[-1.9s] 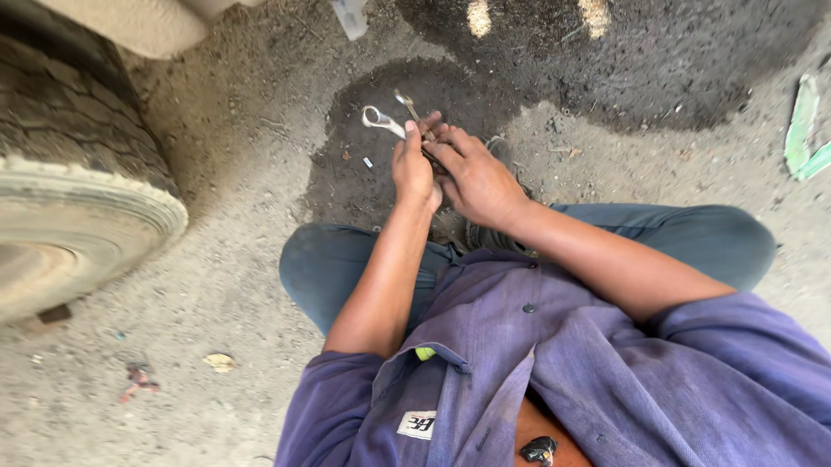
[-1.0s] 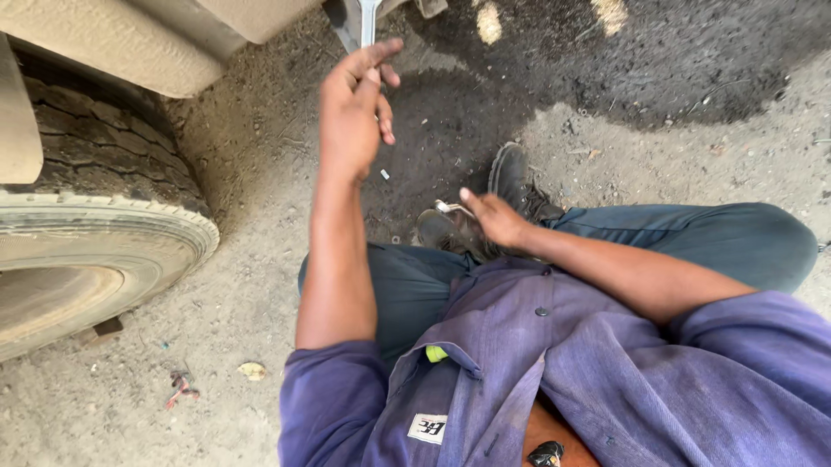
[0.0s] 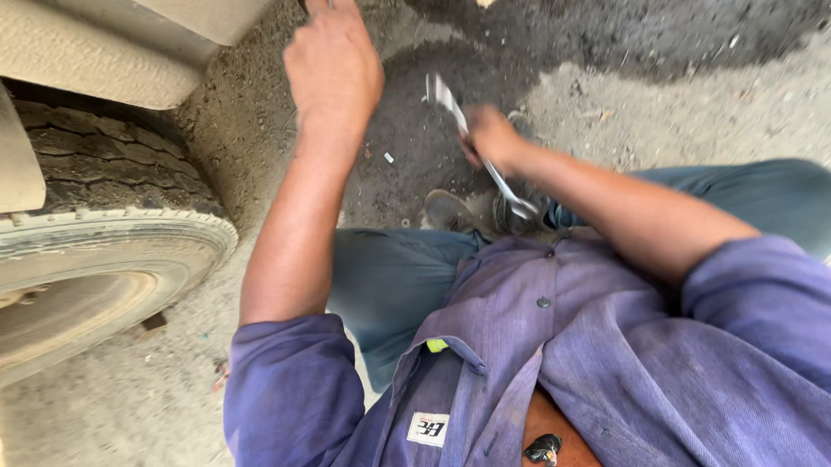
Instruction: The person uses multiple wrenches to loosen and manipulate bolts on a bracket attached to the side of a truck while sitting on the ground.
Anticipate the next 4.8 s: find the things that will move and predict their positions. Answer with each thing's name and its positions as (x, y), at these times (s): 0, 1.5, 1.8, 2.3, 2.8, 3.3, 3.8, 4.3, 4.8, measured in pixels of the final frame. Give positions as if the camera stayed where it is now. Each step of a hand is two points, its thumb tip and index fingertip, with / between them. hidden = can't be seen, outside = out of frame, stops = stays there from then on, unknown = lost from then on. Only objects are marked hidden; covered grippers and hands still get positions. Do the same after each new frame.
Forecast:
thick silver combination wrench: hidden (381, 57) (370, 57) (363, 61) (359, 62) (359, 62) (362, 61) (350, 46) (336, 38)
long slim silver wrench: (478, 147) (507, 51) (407, 81) (438, 70) (391, 86) (470, 30) (376, 98) (461, 35) (373, 101)
left hand: (342, 36)/(333, 12) (375, 26)/(359, 23) (364, 27)/(347, 15) (358, 28)/(342, 7) (348, 30)/(333, 18) (362, 32)/(346, 16) (352, 24)/(339, 20) (351, 43)/outside (350, 47)/outside
right hand: (471, 142)/(465, 143) (482, 56)/(449, 35) (396, 58)/(391, 52) (417, 56)/(407, 42) (384, 75)/(380, 61) (439, 24)/(441, 36) (373, 83)/(369, 62) (443, 32)/(427, 19) (363, 91)/(357, 60)

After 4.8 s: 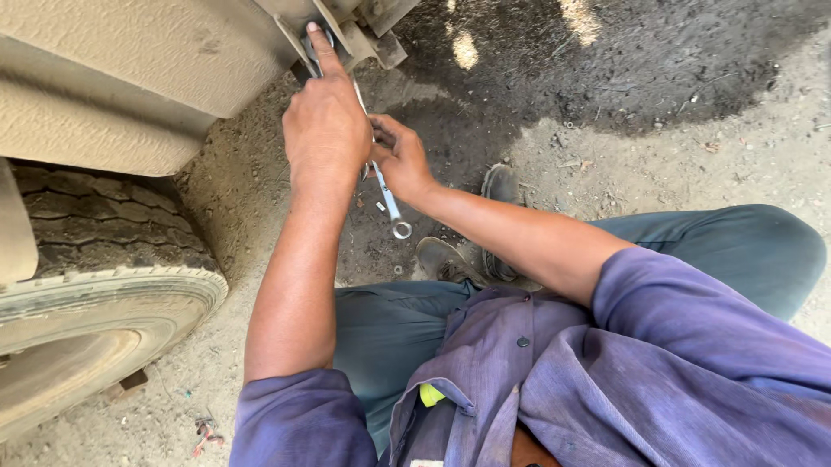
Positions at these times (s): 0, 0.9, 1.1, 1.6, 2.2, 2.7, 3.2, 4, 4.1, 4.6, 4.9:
thick silver combination wrench: (340, 104) (342, 112) (349, 117) (354, 112) (350, 119) (348, 115) hidden hidden hidden (335, 124) (337, 120)
long slim silver wrench: (375, 153) (438, 125) (403, 143) (416, 136) (381, 152) (444, 83) (368, 158) (423, 139) (403, 148) (435, 111) (432, 133)
left hand: (353, 110)/(300, 21) (335, 96)/(329, 38) (344, 96)/(325, 34) (355, 92)/(333, 30) (348, 95)/(331, 56) (333, 99)/(325, 46) (345, 92)/(338, 83) (339, 95)/(339, 95) (341, 94)/(338, 91) (335, 94)/(332, 84) (335, 92)/(331, 79)
right hand: (366, 145)/(360, 119) (422, 116)/(412, 113) (395, 132)/(388, 116) (402, 128)/(394, 106) (379, 139)/(378, 129) (424, 82)/(411, 75) (363, 136)/(363, 118) (399, 123)/(391, 113) (385, 129)/(375, 114) (408, 103)/(397, 92) (406, 118)/(398, 111)

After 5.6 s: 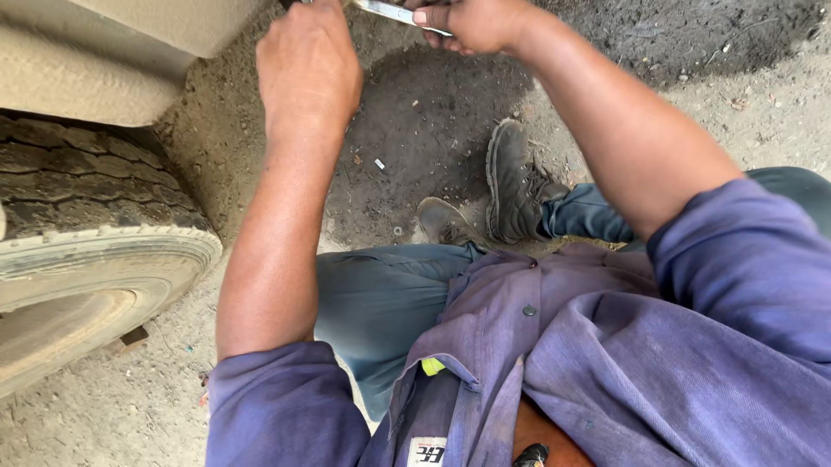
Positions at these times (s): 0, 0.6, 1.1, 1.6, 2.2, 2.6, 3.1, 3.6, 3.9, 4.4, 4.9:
thick silver combination wrench: (320, 61) (322, 58) (326, 59) (337, 53) (320, 63) (333, 65) (338, 75) (344, 71) (340, 79) (338, 69) (342, 71)
long slim silver wrench: (435, 25) (397, 87) (434, 62) (399, 105) (393, 111) (395, 108) (416, 73) (430, 44) (441, 72) (377, 108) (379, 110)
left hand: (322, 22)/(323, 25) (322, 19)/(315, 2) (320, 22)/(317, 11) (354, 50)/(296, 5) (381, 93)/(316, 42) (354, 41)/(313, 0) (334, 29)/outside (340, 24)/outside (333, 24)/outside (331, 9)/outside (338, 13)/(332, 1)
right hand: (414, 14)/(402, 14) (381, 65)/(375, 62) (418, 55)/(408, 42) (381, 87)/(370, 73) (378, 93)/(366, 78) (378, 94)/(367, 80) (390, 54)/(384, 56) (403, 36)/(403, 38) (415, 52)/(414, 48) (367, 78)/(363, 67) (432, 49)/(427, 47)

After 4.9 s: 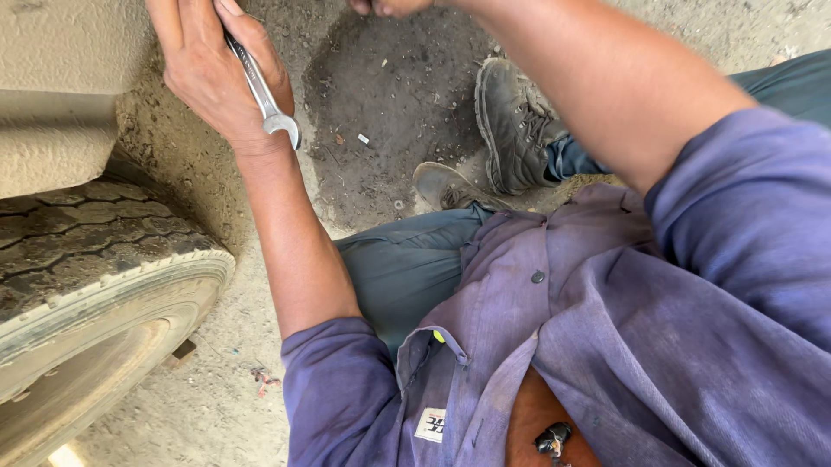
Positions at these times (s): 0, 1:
right hand: (366, 8)/(362, 6) (303, 52)/(298, 48)

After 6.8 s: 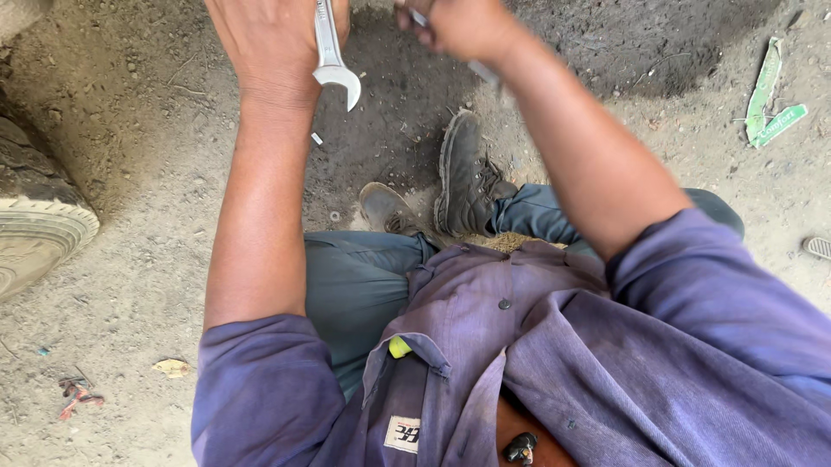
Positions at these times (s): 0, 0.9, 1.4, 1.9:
long slim silver wrench: (444, 39) (319, 100) (393, 92) (424, 61)
right hand: (410, 1)/(412, 24) (332, 22)/(333, 22) (370, 8)/(363, 26) (398, 38)/(398, 40)

